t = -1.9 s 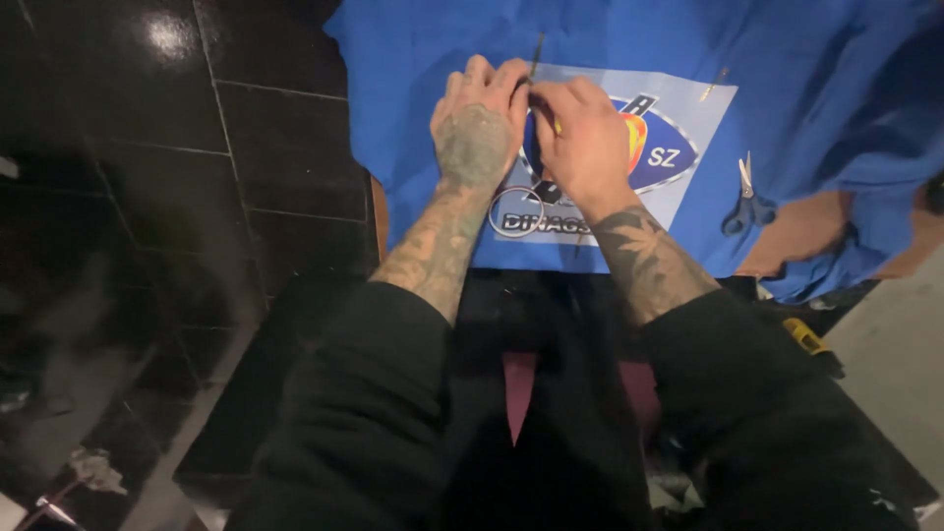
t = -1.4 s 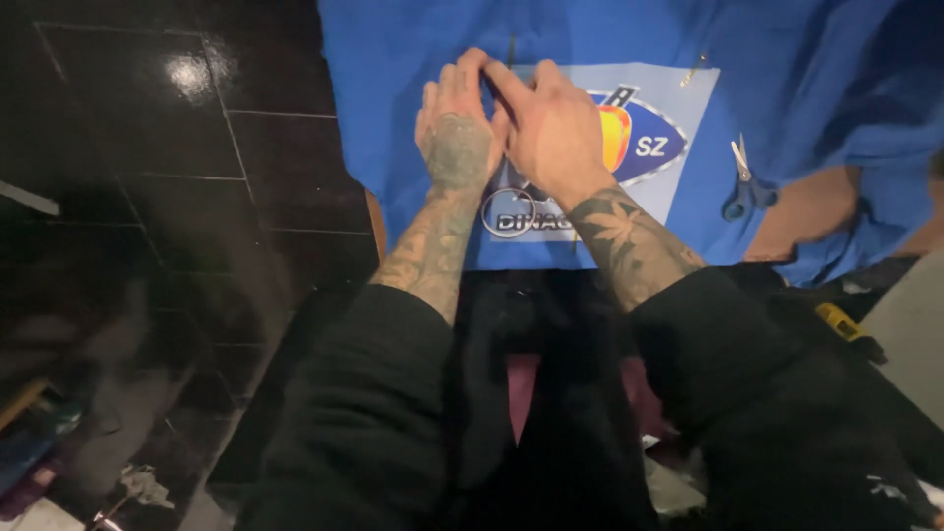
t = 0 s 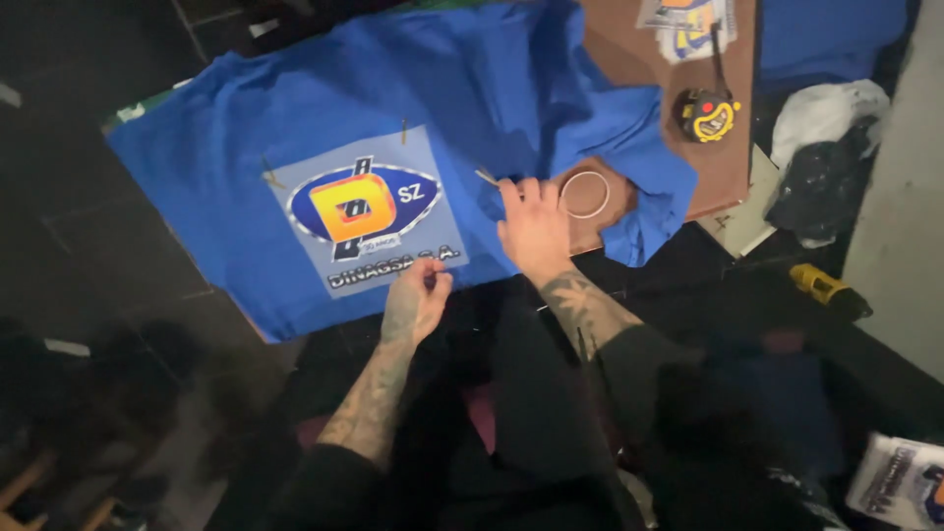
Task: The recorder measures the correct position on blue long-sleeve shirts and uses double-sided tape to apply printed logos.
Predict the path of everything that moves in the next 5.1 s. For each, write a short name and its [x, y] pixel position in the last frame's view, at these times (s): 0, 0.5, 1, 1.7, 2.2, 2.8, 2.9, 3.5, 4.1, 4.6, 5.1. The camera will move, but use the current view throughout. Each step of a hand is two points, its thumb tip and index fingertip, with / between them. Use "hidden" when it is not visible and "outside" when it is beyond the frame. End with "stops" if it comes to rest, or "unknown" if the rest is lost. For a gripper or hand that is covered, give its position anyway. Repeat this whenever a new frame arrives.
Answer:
blue long-sleeve shirt with taped logos: [369, 155] [369, 155] [369, 155] [369, 155] [369, 155] [369, 155] [369, 155] [345, 146] [412, 157] [388, 264] [285, 345]
thin roll of tape: [584, 193] [572, 190] [711, 179] [702, 172] [697, 182] [579, 138] stops
dark-handled scissors: [497, 184] [599, 180] [646, 174] [723, 163] [716, 181] [604, 153] stops
left hand: [448, 280]/[441, 273] [448, 273]/[441, 266] [443, 273]/[434, 269] [383, 285]/[380, 281] [359, 312]/[358, 310] [298, 282]/[293, 279] [276, 266]/[267, 261] [117, 125]/[90, 90] [178, 304]/[195, 292] [346, 181]/[354, 178] outside
right hand: [505, 224]/[503, 188] [579, 201]/[596, 191] [714, 203]/[715, 211] [710, 188]/[736, 171] [710, 184]/[741, 179] [540, 358]/[541, 359] [537, 372]/[535, 369] [489, 312]/[491, 298] [262, 290]/[272, 262] outside/[302, 502] outside

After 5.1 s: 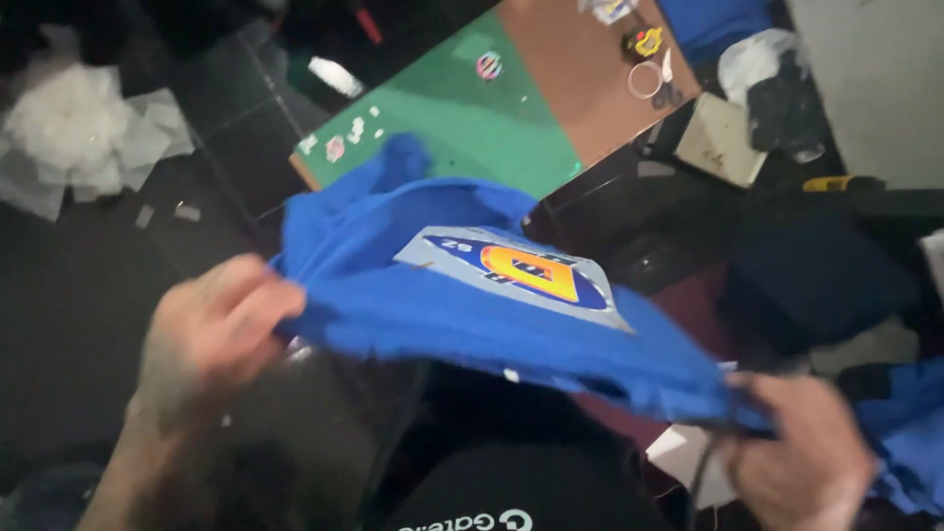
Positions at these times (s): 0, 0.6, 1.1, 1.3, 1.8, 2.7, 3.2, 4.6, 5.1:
blue long-sleeve shirt with taped logos: [487, 295] [353, 368] [226, 333] [200, 322] [79, 291] [254, 32] [301, 16] [364, 26] outside
left hand: [288, 323]/[305, 302] [129, 477]/[121, 448] [12, 486]/[26, 476] [12, 479]/outside outside outside outside outside [181, 227]/[179, 228]
right hand: [726, 403]/[742, 389] [639, 269]/[610, 227] [495, 194]/[496, 189] [438, 181]/[464, 173] [280, 151]/[288, 140] [465, 51]/[477, 29] outside [548, 102]/[558, 86] [465, 395]/[442, 407]

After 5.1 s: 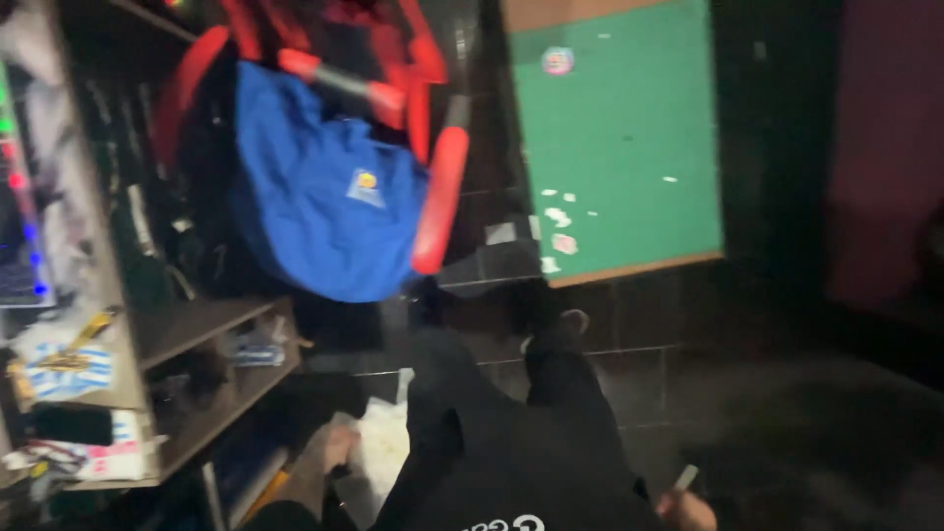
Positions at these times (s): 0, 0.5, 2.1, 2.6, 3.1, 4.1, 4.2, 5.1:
left hand: [352, 406]/[354, 404] [513, 383]/[506, 380] [859, 129]/[849, 117] [818, 60]/[789, 27] outside [805, 380]/[816, 373] [810, 436]/[804, 472] [703, 502]/[613, 498]
right hand: [686, 469]/[663, 490] [684, 370]/[678, 356] unknown

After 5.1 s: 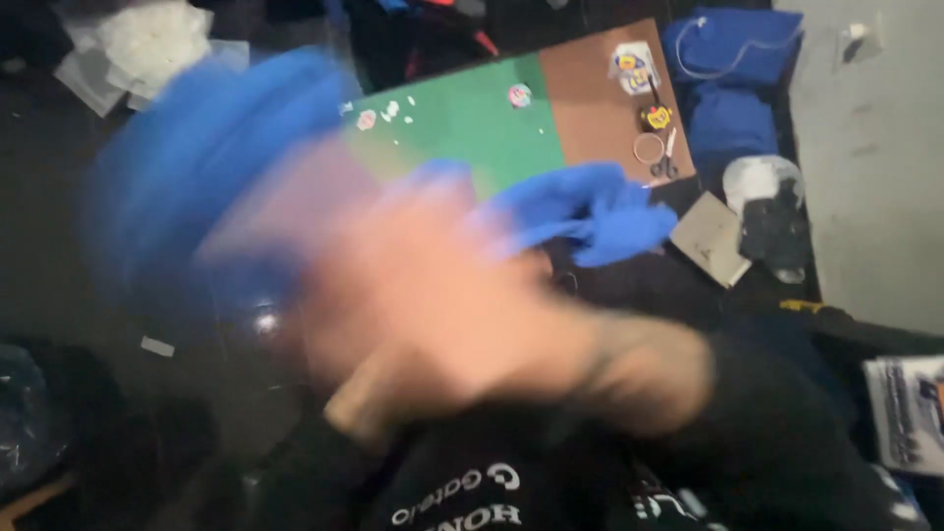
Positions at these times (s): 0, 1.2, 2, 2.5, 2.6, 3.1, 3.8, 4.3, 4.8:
plain blue long-sleeve shirt: [295, 162] [345, 378] [393, 262] [444, 288] [448, 284] [478, 298] [421, 190] [406, 183] [405, 193]
left hand: [490, 256]/[460, 195] [286, 327]/[236, 200] [313, 297]/[291, 302] [294, 369]/[293, 364] [301, 381]/[306, 365] [310, 404]/[307, 397] [290, 186]/[291, 195] [376, 232]/[348, 200] [386, 216]/[354, 180]
right hand: [534, 255]/[528, 242] [448, 333]/[404, 293] [565, 248]/[544, 224] [658, 286]/[649, 270] [675, 306]/[658, 283] [677, 314]/[666, 304] [578, 146]/[589, 150] [470, 191]/[490, 155] [444, 200]/[467, 153]

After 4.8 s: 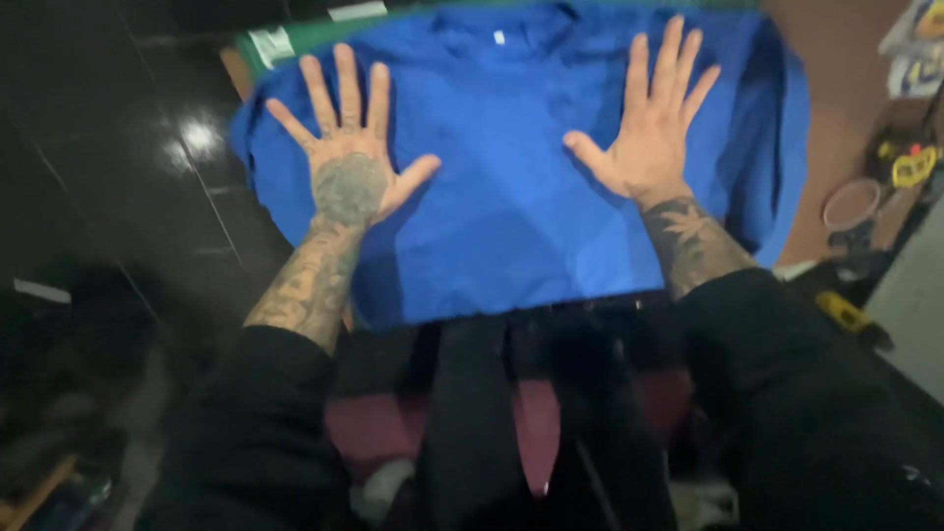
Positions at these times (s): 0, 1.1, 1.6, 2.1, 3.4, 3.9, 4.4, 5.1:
plain blue long-sleeve shirt: [509, 170] [519, 163] [516, 174] [531, 185] stops
thin roll of tape: [851, 204] [851, 204] hidden hidden [746, 204] [601, 287] [483, 254] [483, 254]
small printed logo transfer: [920, 27] [920, 27] [920, 27] [920, 27] outside outside outside [940, 83]
left hand: [446, 162]/[384, 74] [579, 301]/[587, 246] [726, 269]/[748, 211] [756, 255]/[766, 227] [815, 203]/[814, 202] [636, 281]/[642, 268] [516, 272]/[503, 255] [457, 291]/[445, 277]
right hand: [556, 141]/[629, 49] [752, 268]/[824, 237] [872, 240]/[907, 215] outside outside outside outside [932, 112]/outside

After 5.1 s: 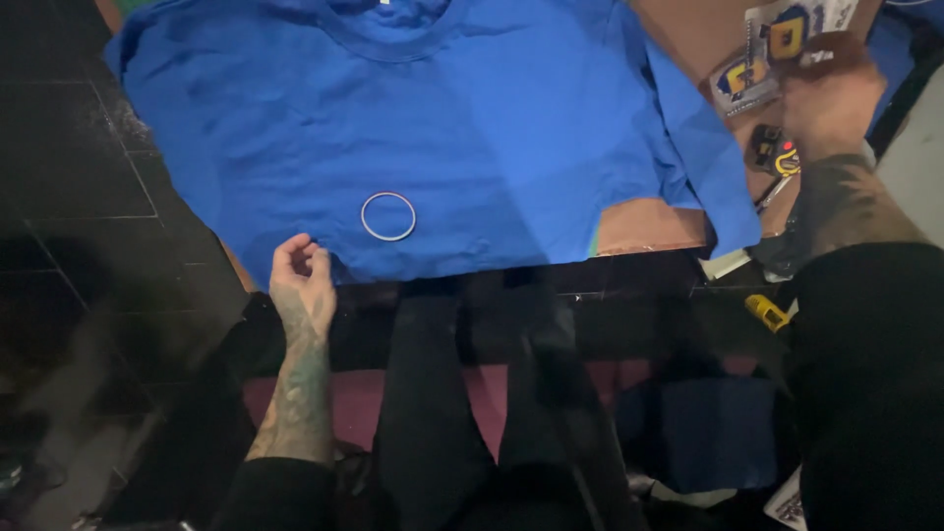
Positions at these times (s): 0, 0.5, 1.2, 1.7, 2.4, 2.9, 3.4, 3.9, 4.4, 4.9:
plain blue long-sleeve shirt: [413, 140] [413, 140] [413, 140] [413, 140] [413, 140] [369, 134] [352, 133] [364, 145] stops
small printed logo transfer: [789, 37] [803, 14] [447, 90] [436, 138] [423, 141] [410, 146] stops
left hand: [322, 254]/[309, 240] [372, 242]/[346, 212] [413, 105]/[409, 89] [403, 148]/[386, 133] [388, 144]/[367, 133] outside outside [291, 92]/outside [331, 99]/outside [330, 101]/[230, 14]
right hand: [788, 69]/[807, 49] [817, 52]/[819, 29] [479, 97]/[479, 90] [471, 142]/[480, 142] [454, 131]/[480, 126] outside outside [355, 59]/outside [347, 66]/outside unknown

